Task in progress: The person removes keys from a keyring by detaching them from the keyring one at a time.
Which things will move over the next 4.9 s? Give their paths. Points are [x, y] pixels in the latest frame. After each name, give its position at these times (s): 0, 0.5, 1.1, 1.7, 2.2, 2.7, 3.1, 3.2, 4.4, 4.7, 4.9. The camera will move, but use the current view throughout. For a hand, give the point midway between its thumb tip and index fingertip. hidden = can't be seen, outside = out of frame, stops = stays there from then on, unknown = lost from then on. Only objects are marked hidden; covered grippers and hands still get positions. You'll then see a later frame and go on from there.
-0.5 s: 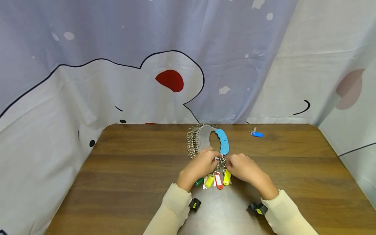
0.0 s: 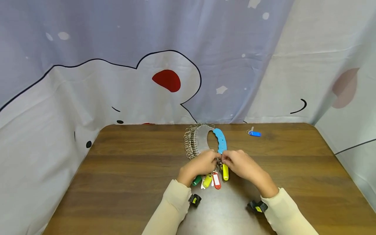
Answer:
key with yellow tag: [226, 172] [225, 167] [225, 166] [222, 168] [223, 168] [219, 164] [220, 163] [221, 162] [221, 166] stops
right hand: [221, 160] [217, 157] [217, 157] [217, 157] [217, 158] [217, 155] stops

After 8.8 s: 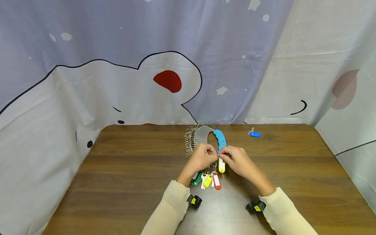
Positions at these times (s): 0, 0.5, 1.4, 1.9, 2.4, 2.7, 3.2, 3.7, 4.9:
left hand: [213, 156] [212, 158] [216, 158] [215, 157] [215, 158] [215, 157] [215, 158] [214, 157] [216, 166]

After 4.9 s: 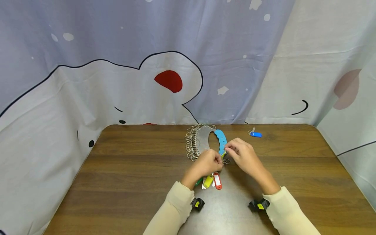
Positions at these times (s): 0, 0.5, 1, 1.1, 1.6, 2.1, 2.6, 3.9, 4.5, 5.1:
key with yellow tag: hidden [229, 152] [240, 143] [243, 140] [257, 130] [266, 133] [270, 135] hidden [265, 138] [265, 138]
left hand: [217, 165] [218, 164] [215, 160] [214, 158] [204, 151] [194, 152] [181, 150] [188, 157] [192, 157] [196, 154]

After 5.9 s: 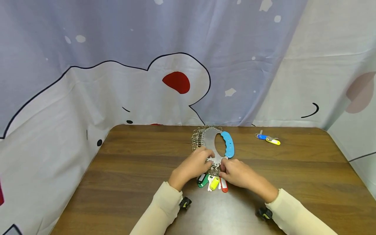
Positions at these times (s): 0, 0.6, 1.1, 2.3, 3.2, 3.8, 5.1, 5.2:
key with red tag: [224, 184] [228, 186] [229, 181] [231, 171] stops
left hand: [211, 159] [217, 161] [219, 163] [220, 162] [221, 159] [221, 161] [219, 158] [219, 159]
right hand: [219, 171] [225, 174] [227, 168] [224, 161] [224, 160] stops

